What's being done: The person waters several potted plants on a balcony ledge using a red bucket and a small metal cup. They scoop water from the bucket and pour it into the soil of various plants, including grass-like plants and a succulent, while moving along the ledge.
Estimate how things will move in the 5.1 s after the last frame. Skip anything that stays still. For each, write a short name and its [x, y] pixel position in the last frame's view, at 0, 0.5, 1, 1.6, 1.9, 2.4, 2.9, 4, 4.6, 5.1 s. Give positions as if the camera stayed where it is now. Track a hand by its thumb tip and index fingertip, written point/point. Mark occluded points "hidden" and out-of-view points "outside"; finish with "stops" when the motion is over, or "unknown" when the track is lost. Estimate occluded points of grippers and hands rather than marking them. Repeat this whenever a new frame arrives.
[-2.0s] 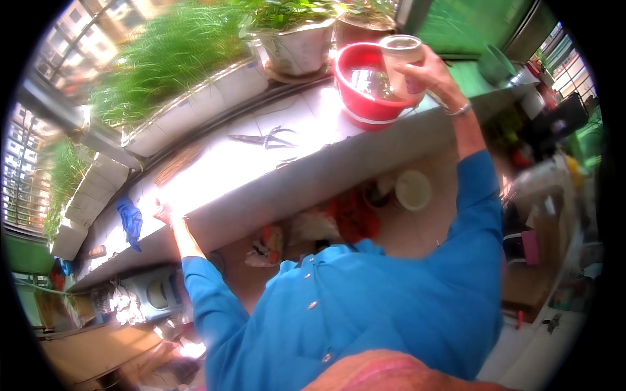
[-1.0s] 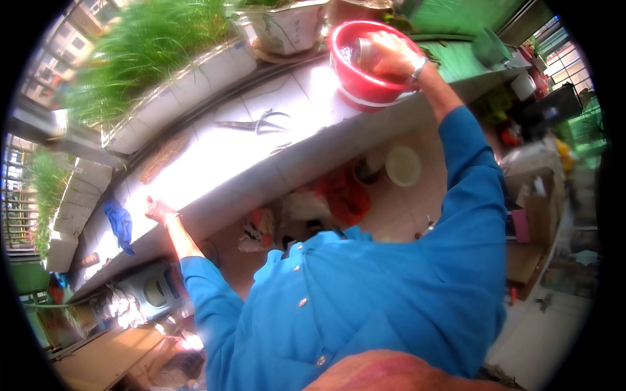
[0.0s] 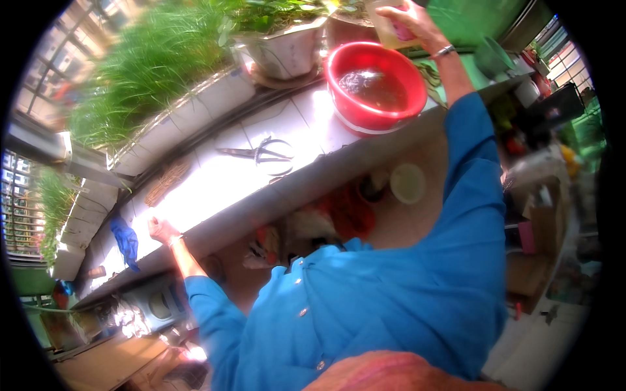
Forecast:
clear plastic jar with pink label: [393, 23] [381, 5] [384, 3] [393, 7] [392, 29] [380, 79] [377, 77] [392, 61] [356, 9] outside
right hand: [380, 11]/[377, 8] [367, 2]/outside outside outside [386, 18]/[383, 13] [377, 85]/[371, 59] [380, 94]/[373, 56] [388, 56]/[385, 39] [341, 8]/outside [314, 5]/outside

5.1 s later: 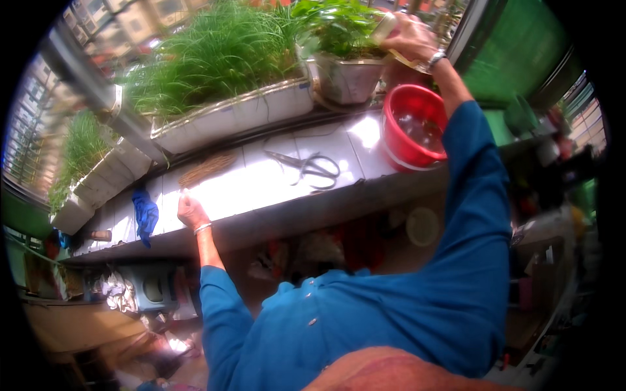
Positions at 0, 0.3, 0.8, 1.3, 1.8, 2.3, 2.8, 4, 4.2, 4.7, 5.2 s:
clear plastic jar with pink label: [393, 35] [416, 53] [435, 80] [404, 45] [434, 97] [416, 118] [414, 117] [448, 107] [443, 101] [358, 45] [289, 61]
right hand: [381, 43]/[389, 16] [405, 45]/[409, 39] [428, 73]/[430, 60] [389, 48]/[392, 38] [427, 95]/[429, 78] [417, 132]/[422, 100] [412, 133]/[412, 113] [448, 99]/[449, 90] [441, 97]/[444, 83] [355, 44]/[357, 33] [276, 67]/[288, 57]

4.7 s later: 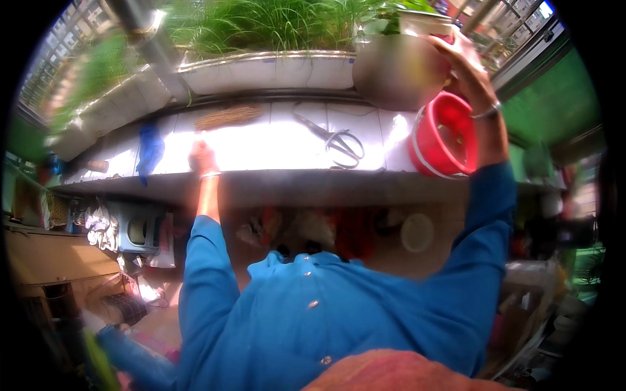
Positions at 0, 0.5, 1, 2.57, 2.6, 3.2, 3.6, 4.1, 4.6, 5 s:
clear plastic jar with pink label: [424, 41] [350, 32] [349, 33] [230, 23] [228, 24] [262, 8] [392, 40] [481, 124] [455, 131] [444, 130]
right hand: [425, 39]/[424, 31] [337, 34]/[348, 29] [335, 40]/[359, 32] [237, 28]/[235, 12] [234, 27]/[232, 13] [247, 15]/outside [382, 11]/[382, 5] [483, 113]/[480, 107] [449, 140]/[460, 143] [443, 144]/[452, 139]

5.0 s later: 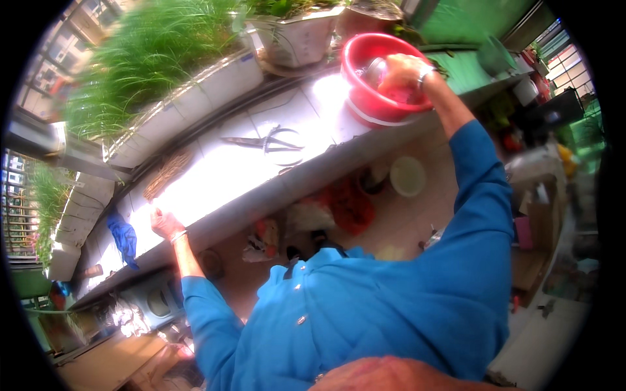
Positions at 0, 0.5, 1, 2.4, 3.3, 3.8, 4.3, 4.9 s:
clear plastic jar with pink label: [379, 73] [384, 72] [394, 64] outside [169, 10] [144, 17] [166, 3] outside
right hand: [385, 89]/[392, 78] [381, 81]/[387, 62] [395, 63]/[391, 42] [193, 4]/outside [160, 14]/[163, 7] [148, 18]/[135, 18] [156, 19]/outside outside

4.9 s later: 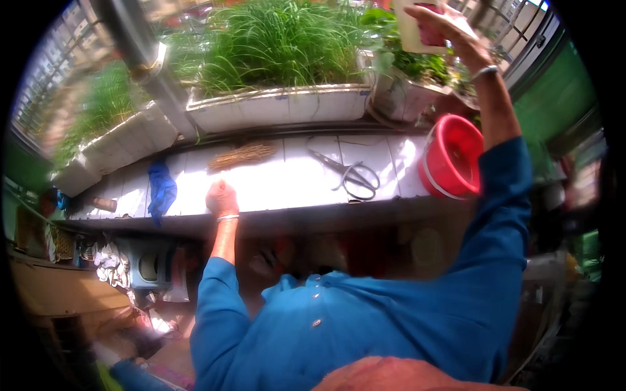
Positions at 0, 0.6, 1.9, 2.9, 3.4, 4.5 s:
clear plastic jar with pink label: [422, 23] [464, 150] [456, 149] [468, 115] [301, 82] [156, 138]
left hand: [223, 174]/[225, 186] [221, 170]/[221, 184] [220, 173]/[222, 186] [235, 178]/[233, 190] [138, 188]/[143, 204] [152, 184]/[149, 195]
right hand: [410, 9]/[410, 10] [464, 164]/[468, 144] [457, 161]/[455, 137] [483, 110]/[478, 96] [293, 78]/[312, 60] [143, 147]/[160, 115]

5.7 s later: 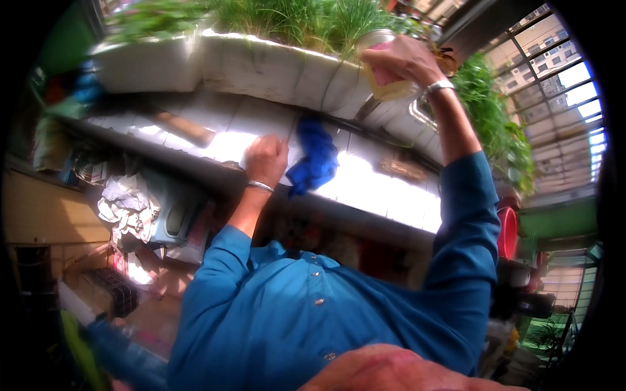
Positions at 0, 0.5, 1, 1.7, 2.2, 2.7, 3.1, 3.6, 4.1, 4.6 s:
clear plastic jar with pink label: [384, 65] [354, 44] [316, 23] [266, 9] [351, 16] [473, 187] [524, 236] [515, 239] [495, 226] [495, 227]
right hand: [365, 55]/[387, 61] [334, 47]/[362, 31] [296, 29]/[314, 18] [277, 15]/outside outside [470, 194]/[480, 160] [527, 231]/[532, 226] [515, 230]/[519, 230] [492, 230]/[495, 226] [490, 229]/[493, 229]

